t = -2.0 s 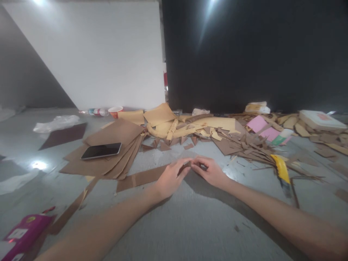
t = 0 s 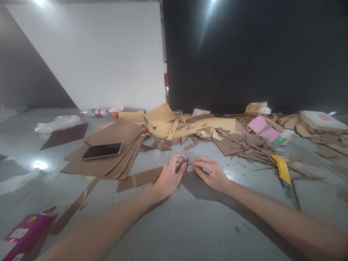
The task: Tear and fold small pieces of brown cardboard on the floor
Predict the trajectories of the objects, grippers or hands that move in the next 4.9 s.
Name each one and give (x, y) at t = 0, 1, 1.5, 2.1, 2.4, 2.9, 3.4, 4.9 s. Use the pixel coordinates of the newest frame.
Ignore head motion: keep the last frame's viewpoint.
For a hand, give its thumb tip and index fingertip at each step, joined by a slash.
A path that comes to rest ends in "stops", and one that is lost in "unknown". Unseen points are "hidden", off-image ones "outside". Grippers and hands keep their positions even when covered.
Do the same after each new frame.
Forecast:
small curved brown cardboard piece: (184, 163) (183, 170) (185, 174) (180, 170) (180, 170) (179, 171) (188, 162) (183, 163)
small brown cardboard triangle: (195, 141) (195, 141) (194, 141) (197, 147) stops
left hand: (186, 163)/(185, 159) (179, 163)/(182, 156) (180, 176)/(189, 183) (169, 161)/(172, 155) (169, 162)/(172, 155) (174, 165)/(180, 166) (181, 171)/(189, 170) (181, 155)/(178, 161)
right hand: (195, 167)/(186, 165) (197, 156)/(192, 151) (195, 147)/(192, 143) (195, 147)/(194, 142) (199, 142)/(199, 144) (202, 143)/(200, 136) (193, 152)/(189, 150) (185, 163)/(179, 160)

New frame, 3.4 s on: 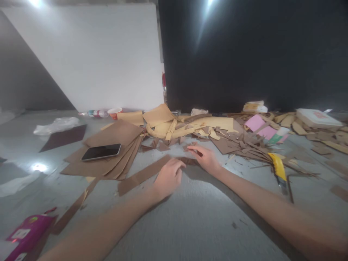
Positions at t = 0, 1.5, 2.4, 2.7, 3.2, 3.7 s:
left hand: (179, 170)/(187, 170) (179, 155)/(176, 160) (181, 161)/(180, 166) (183, 162)/(180, 167) (185, 163)/(183, 160) (184, 161)/(182, 164)
right hand: (191, 151)/(187, 149) (183, 162)/(177, 160) (181, 161)/(184, 159) stops

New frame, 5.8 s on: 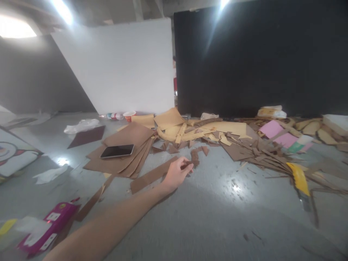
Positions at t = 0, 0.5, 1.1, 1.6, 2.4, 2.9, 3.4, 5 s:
left hand: (194, 164)/(190, 167) (193, 163)/(190, 166) (193, 164)/(191, 165) (194, 162)/(192, 167) (194, 163)/(193, 166) (195, 163)/(191, 167) (190, 161)/(190, 161) (193, 177)/(196, 167)

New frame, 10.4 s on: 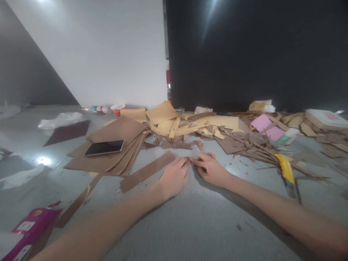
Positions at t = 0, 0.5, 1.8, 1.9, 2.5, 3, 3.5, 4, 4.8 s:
right hand: (198, 166)/(188, 161) (197, 168)/(189, 162) (195, 166)/(195, 167) (195, 166)/(192, 163) (193, 167)/(190, 159) (197, 163)/(192, 163) (192, 173)/(189, 171) (196, 164)/(200, 172) (195, 165)/(190, 166)

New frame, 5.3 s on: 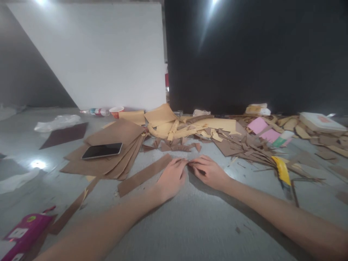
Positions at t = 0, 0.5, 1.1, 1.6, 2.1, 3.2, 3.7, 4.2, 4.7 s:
left hand: (182, 170)/(191, 163) (182, 171)/(189, 163) (183, 170)/(189, 164) (183, 171)/(190, 164) (186, 173)/(192, 167) stops
right hand: (194, 168)/(186, 168) (194, 168)/(187, 168) (194, 168)/(185, 165) (194, 168)/(185, 163) (195, 164)/(194, 165) (198, 163)/(197, 166) stops

